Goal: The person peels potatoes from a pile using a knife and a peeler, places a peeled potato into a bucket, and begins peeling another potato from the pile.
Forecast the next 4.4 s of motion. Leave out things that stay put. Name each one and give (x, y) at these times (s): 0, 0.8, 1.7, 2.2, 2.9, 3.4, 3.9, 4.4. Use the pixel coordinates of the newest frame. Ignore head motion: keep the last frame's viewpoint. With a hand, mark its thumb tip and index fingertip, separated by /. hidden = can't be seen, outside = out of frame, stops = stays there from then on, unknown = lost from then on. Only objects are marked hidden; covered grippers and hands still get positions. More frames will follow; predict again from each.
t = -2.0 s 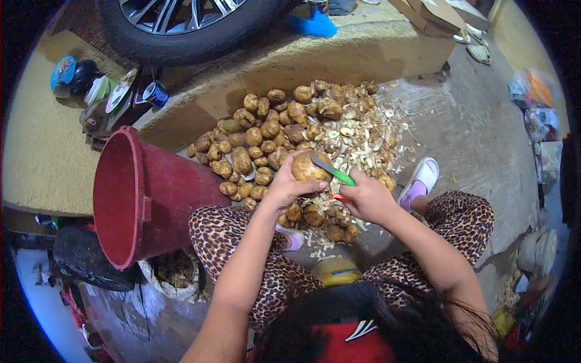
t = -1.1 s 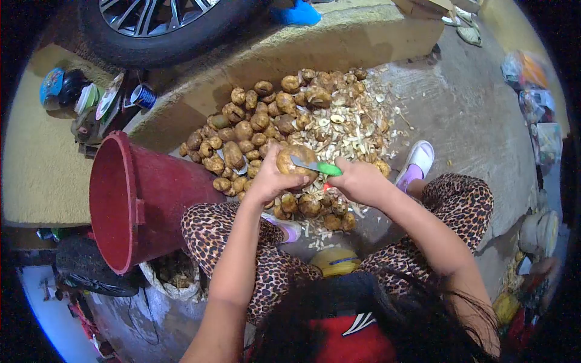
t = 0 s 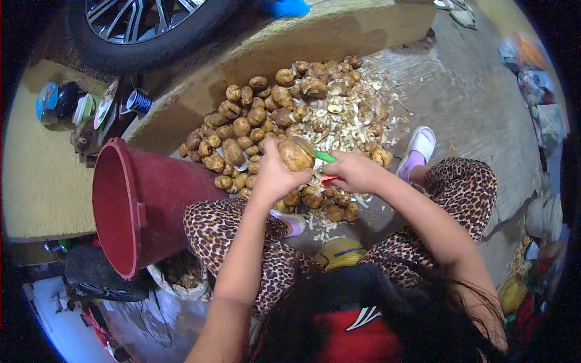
large potato: (296, 154) (302, 148) (300, 142) (299, 138) (300, 150) (297, 146) (296, 144) (295, 141)
green-handled knife: (325, 158) (350, 147) (336, 141) (336, 134) (339, 147) (327, 152) (330, 151) (324, 154)
orange peeler: (329, 179) (353, 187) (334, 188) (330, 186) (355, 201) (323, 206) (330, 204) (311, 207)
left hand: (309, 170)/(282, 144) (317, 167)/(289, 132) (317, 161)/(291, 126) (318, 158)/(291, 122) (313, 176)/(294, 129) (314, 165)/(293, 129) (310, 164)/(290, 129) (316, 159)/(289, 127)
right hand: (334, 182)/(334, 176) (351, 175)/(354, 173) (334, 175)/(338, 173) (335, 175)/(335, 172) (352, 186)/(353, 181) (325, 191)/(326, 189) (332, 190)/(334, 189) (317, 189)/(319, 193)

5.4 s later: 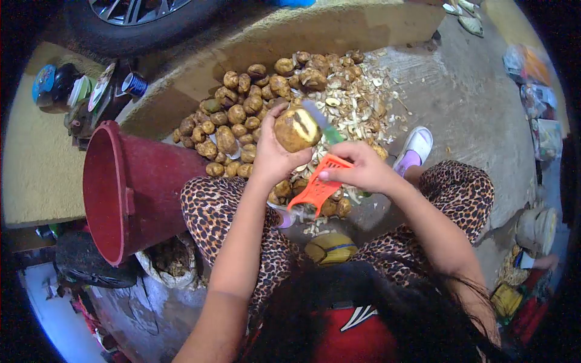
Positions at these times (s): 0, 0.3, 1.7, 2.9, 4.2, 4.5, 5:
large potato: (297, 129) (296, 128) (297, 133) (297, 134) (313, 142) (316, 145) (320, 150)
green-handled knife: (334, 136) (328, 149) (325, 145) (379, 100) (389, 104) (380, 83) (415, 86)
orange peeler: (320, 187) (326, 178) (323, 169) (357, 140) (362, 111) (356, 117) (389, 89)
left hand: (312, 148)/(286, 110) (314, 147)/(284, 110) (315, 151)/(287, 118) (307, 141)/(288, 115) (308, 139)/(309, 121) (321, 144)/(316, 125) (324, 163)/(317, 127)
right hand: (322, 176)/(329, 176) (329, 179)/(334, 174) (331, 172)/(332, 167) (365, 129)/(363, 127) (373, 90)/(368, 93) (358, 103)/(360, 101) (393, 78)/(395, 78)

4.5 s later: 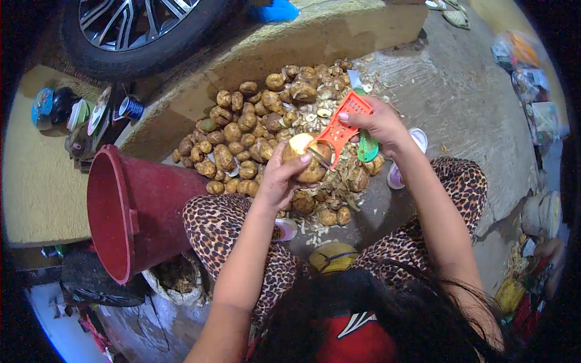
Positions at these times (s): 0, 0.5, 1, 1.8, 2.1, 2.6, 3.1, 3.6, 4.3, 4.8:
large potato: (305, 158) (309, 163) (317, 173) (310, 159) (301, 160) (289, 149) (292, 143) (297, 151) (300, 150) (296, 154)
green-handled knife: (360, 94) (394, 92) (363, 93) (380, 122) (352, 97) (403, 74) (363, 80) (399, 71) (368, 79) (357, 83)
orange peeler: (340, 129) (370, 99) (347, 127) (358, 106) (327, 140) (370, 93) (337, 118) (367, 92) (341, 110) (329, 123)
left hand: (309, 157)/(305, 139) (313, 175)/(305, 142) (324, 193)/(314, 154) (311, 170)/(307, 140) (286, 141)/(302, 139) (269, 129)/(286, 126) (272, 125)/(289, 124) (281, 130)/(296, 132) (283, 128)/(296, 128) (278, 132)/(303, 136)
right hand: (341, 115)/(343, 113) (373, 88)/(376, 87) (346, 113)/(346, 111) (363, 92)/(359, 93) (330, 123)/(335, 120) (376, 80)/(379, 81) (337, 104)/(340, 101) (367, 80)/(369, 82) (345, 94)/(348, 96) (333, 103)/(337, 101)

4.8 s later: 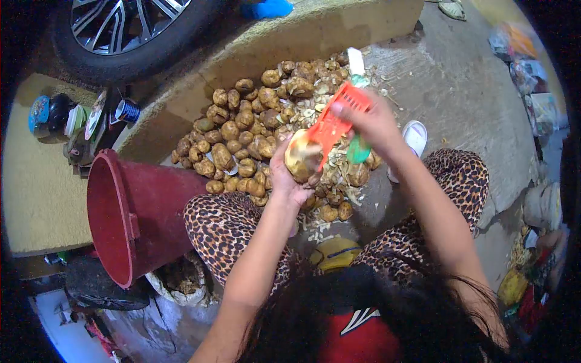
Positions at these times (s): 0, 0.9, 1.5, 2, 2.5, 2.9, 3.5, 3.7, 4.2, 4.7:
large potato: (300, 156) (300, 173) (298, 145) (305, 151) (305, 151) (305, 152) (305, 150) (299, 153) (302, 144) (309, 150)
green-handled knife: (360, 84) (378, 115) (361, 85) (385, 73) (376, 75) (371, 78) (370, 72) (415, 61) (375, 105) (368, 77)
orange peeler: (333, 124) (355, 101) (335, 121) (356, 98) (345, 109) (345, 108) (342, 111) (381, 78) (349, 100) (345, 115)
left hand: (282, 134)/(306, 138) (284, 155)/(311, 152) (275, 131)/(299, 129) (287, 133)/(304, 131) (288, 131)/(302, 129) (288, 132)/(305, 131) (290, 129)/(305, 130) (282, 131)/(300, 131) (289, 140)/(301, 125) (307, 152)/(308, 129)
right hand: (338, 105)/(341, 102) (355, 89)/(354, 92) (339, 103)/(341, 107) (355, 87)/(358, 87) (351, 92)/(353, 92) (348, 95)/(349, 94) (344, 97)/(348, 95) (387, 66)/(389, 66) (355, 84)/(353, 84) (345, 101)/(347, 95)

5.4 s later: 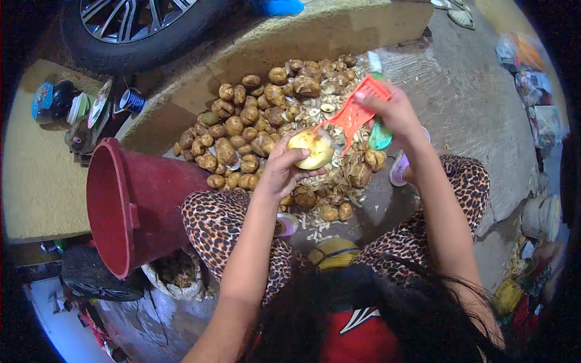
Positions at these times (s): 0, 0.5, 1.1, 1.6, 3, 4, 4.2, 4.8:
large potato: (310, 149) (313, 156) (320, 172) (318, 170) (304, 151) (305, 161) stops
green-handled knife: (378, 80) (369, 84) (395, 109) (383, 84) (367, 87) (383, 113) (358, 94) (389, 114)
orange peeler: (355, 113) (349, 123) (373, 102) (358, 111) (335, 126) (359, 98) (336, 128) (365, 100)
left hand: (307, 153)/(308, 131) (310, 162)/(310, 133) (316, 190)/(316, 143) (315, 188)/(313, 145) (289, 128)/(307, 127) (293, 141)/(316, 146) (293, 136)/(313, 136) (295, 137)/(312, 144)
right hand: (358, 93)/(359, 93) (348, 105)/(350, 104) (373, 88)/(374, 90) (360, 99)/(363, 100) (342, 107)/(346, 105) (365, 85)/(365, 89) (335, 111)/(337, 113) (371, 86)/(369, 89)

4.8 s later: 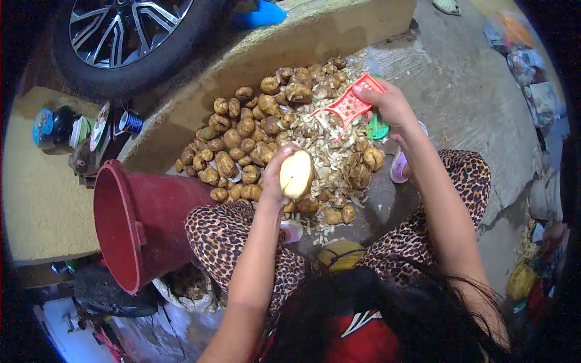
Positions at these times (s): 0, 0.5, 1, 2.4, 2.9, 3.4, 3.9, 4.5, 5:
large potato: (296, 174) (291, 158) (294, 161) (293, 159) (304, 158) (310, 167) (312, 183) (313, 183) (283, 160)
green-handled knife: (377, 116) (339, 101) (340, 94) (360, 85) (371, 78) (356, 86) (358, 113) (367, 89) (323, 168)
orange peeler: (350, 104) (311, 144) (315, 144) (327, 118) (345, 110) (335, 123) (338, 137) (350, 126) (326, 189)
left hand: (285, 149)/(303, 154) (274, 141)/(295, 137) (280, 144)/(299, 139) (266, 142)/(298, 142) (315, 169)/(311, 140) (325, 194)/(313, 146) (321, 209)/(316, 159) (322, 212)/(316, 162) (301, 181)/(279, 141)
right hand: (355, 90)/(354, 93) (314, 128)/(319, 126) (318, 127)/(320, 121) (331, 102)/(336, 105) (347, 92)/(349, 94) (337, 107)/(340, 109) (337, 120)/(339, 123) (349, 110)/(353, 114) (336, 188)/(335, 183)

